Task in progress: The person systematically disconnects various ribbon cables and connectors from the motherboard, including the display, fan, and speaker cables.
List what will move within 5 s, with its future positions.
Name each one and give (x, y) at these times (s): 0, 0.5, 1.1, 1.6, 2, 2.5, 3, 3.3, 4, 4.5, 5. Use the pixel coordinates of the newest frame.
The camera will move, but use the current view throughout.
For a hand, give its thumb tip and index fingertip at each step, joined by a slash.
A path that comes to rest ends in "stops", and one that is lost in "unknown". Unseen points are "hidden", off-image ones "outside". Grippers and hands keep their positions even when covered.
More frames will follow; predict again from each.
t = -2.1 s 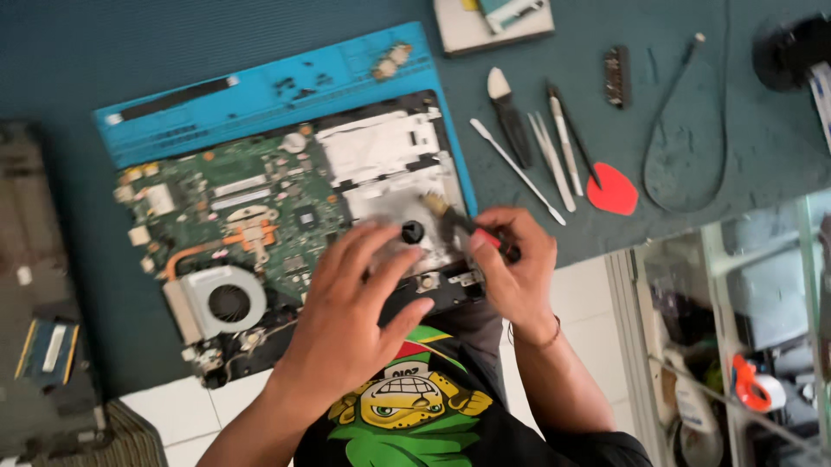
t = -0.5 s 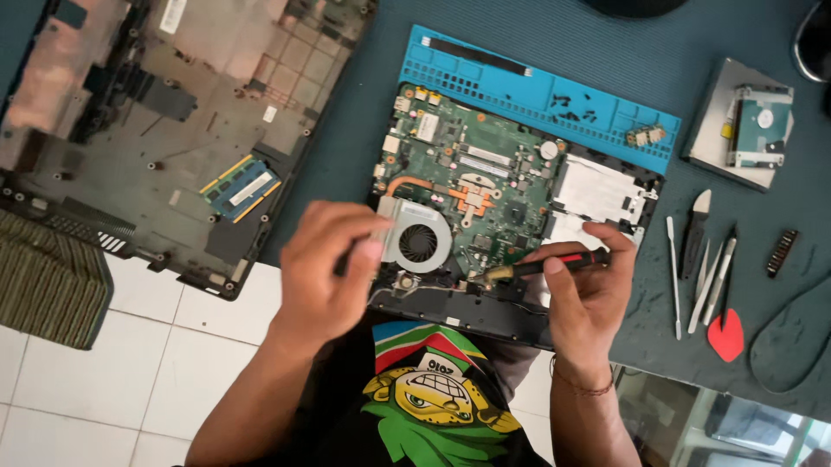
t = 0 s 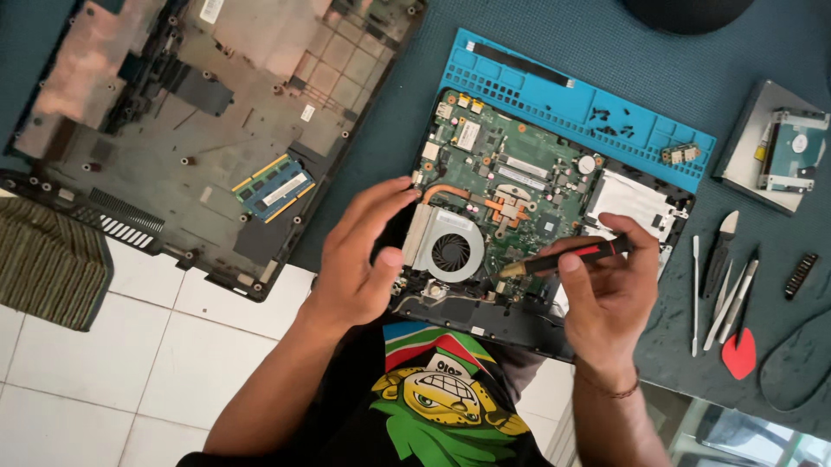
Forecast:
black and red screwdriver: (565, 257) (589, 244) (653, 297) (628, 308) (590, 317) (583, 323) (574, 322) (569, 322) (573, 322) stops
left hand: (394, 255)/(413, 195) (405, 278)/(433, 193) (450, 270)/(456, 215) (532, 333)/(528, 292) (524, 311)/(522, 301) (523, 309)/(522, 298) (531, 307)/(522, 296) stops
right hand: (569, 259)/(608, 223) (601, 236)/(633, 191) (676, 295)/(708, 263) (636, 310)/(676, 282) (576, 320)/(626, 294) (564, 324)/(599, 308) (560, 332)/(562, 316) (567, 329)/(578, 313) (561, 337)/(575, 323) (567, 332)/(578, 313) (566, 325)/(579, 301)

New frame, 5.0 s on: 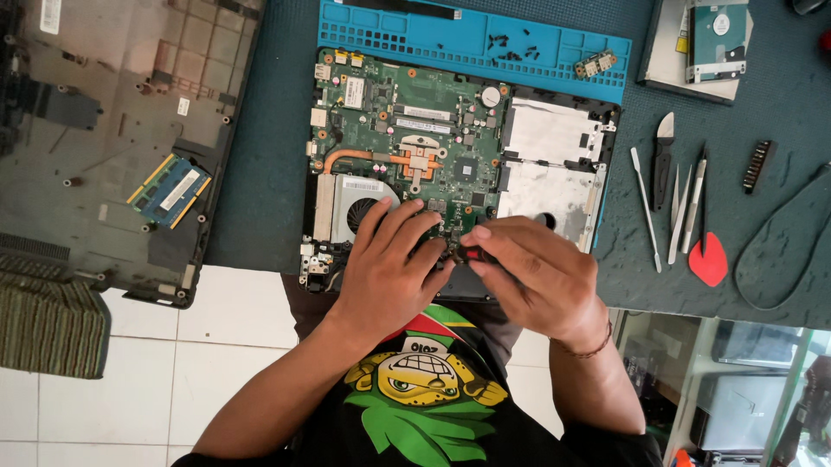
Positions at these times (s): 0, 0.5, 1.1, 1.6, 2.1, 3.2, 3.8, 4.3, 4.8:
black and red screwdriver: (475, 254) (478, 259) (484, 252) (486, 255) (478, 255) (484, 250) (491, 257) (496, 248) (503, 249)
right hand: (468, 263)/(467, 233) (473, 265)/(471, 240) (480, 257)/(477, 234) (480, 262)/(474, 236) (472, 265)/(472, 241) (484, 250)/(477, 220) (486, 260)/(475, 234) (481, 247)/(484, 214) (484, 251)/(486, 223)

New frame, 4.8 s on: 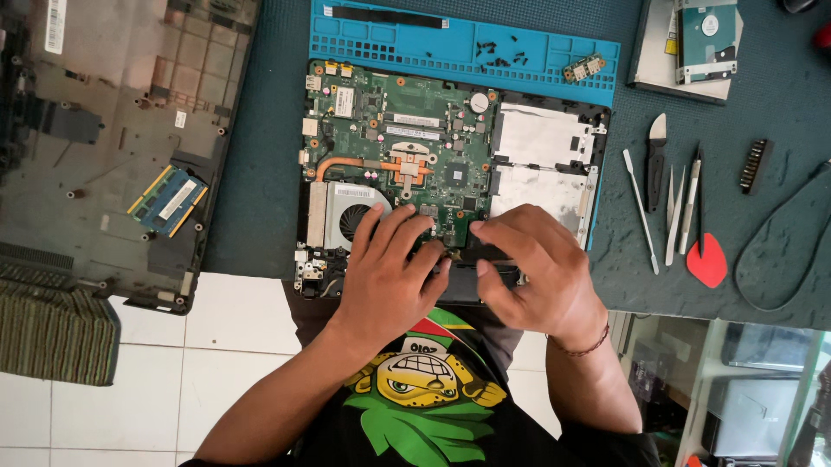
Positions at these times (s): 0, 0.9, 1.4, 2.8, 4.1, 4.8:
black and red screwdriver: (488, 253) (498, 237) (500, 234) (501, 261) (548, 249) (590, 239)
left hand: (447, 255)/(439, 245) (450, 256)/(439, 247) (450, 256)/(439, 249) (454, 258)/(443, 257) (504, 264)/(512, 265) (462, 270)/(454, 236)
right hand: (470, 255)/(471, 228) (493, 232)/(501, 198) (490, 228)/(503, 195) (484, 259)/(477, 244) (552, 238)/(561, 240) (617, 217)/(632, 200)

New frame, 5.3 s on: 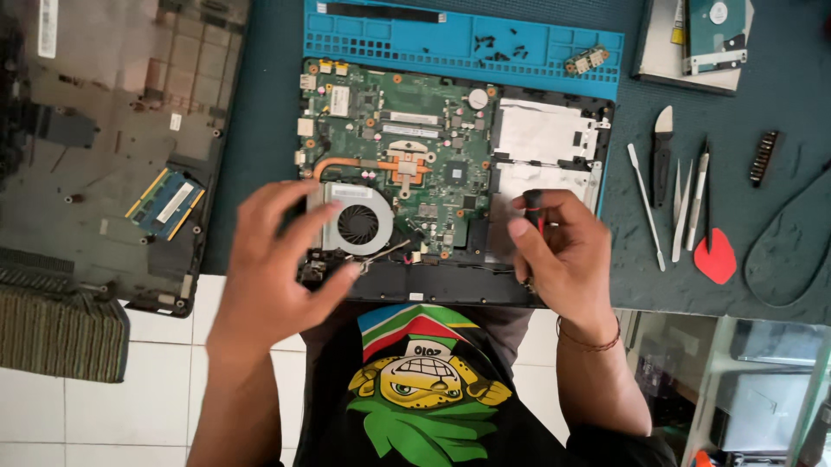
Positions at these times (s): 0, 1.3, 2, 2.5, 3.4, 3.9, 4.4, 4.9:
black and red screwdriver: (534, 231) (511, 219) (529, 218) (529, 211) (519, 207) (553, 218) (542, 219) (403, 184)
left hand: (356, 261)/(339, 206) (402, 217)/(396, 199) (404, 209)/(394, 200) (382, 205)/(375, 196) (371, 199)/(364, 188) (379, 204)/(374, 193) (423, 234)/(420, 230) (321, 164)/(324, 168)
right hand: (516, 220)/(522, 213) (503, 220)/(505, 193) (515, 224)/(538, 192) (520, 218)/(535, 186) (515, 214)/(522, 195) (555, 213)/(560, 192) (549, 199)/(549, 178) (412, 195)/(396, 178)

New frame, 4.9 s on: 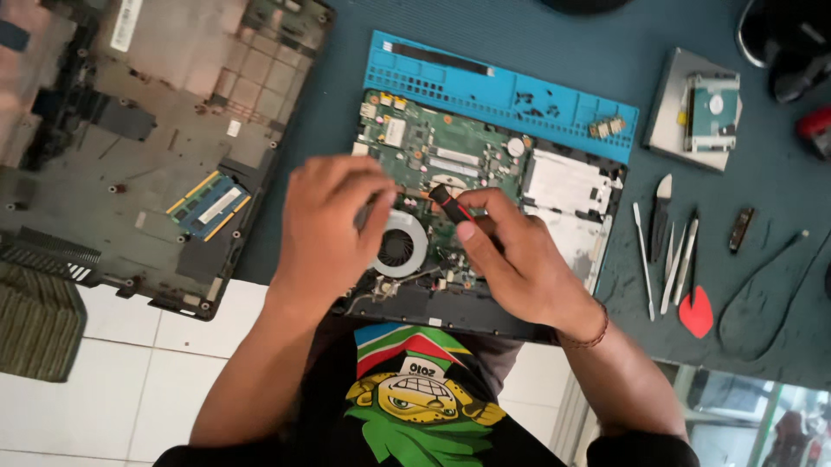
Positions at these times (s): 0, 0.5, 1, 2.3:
black and red screwdriver: (461, 218) (433, 140) (404, 115) (405, 119)
left hand: (388, 191)/(389, 194) (374, 138)/(373, 133) (370, 137)/(368, 140) (376, 132)/(373, 139)
right hand: (470, 229)/(453, 211) (426, 163)/(429, 142) (391, 140)/(383, 103) (398, 147)/(398, 115)

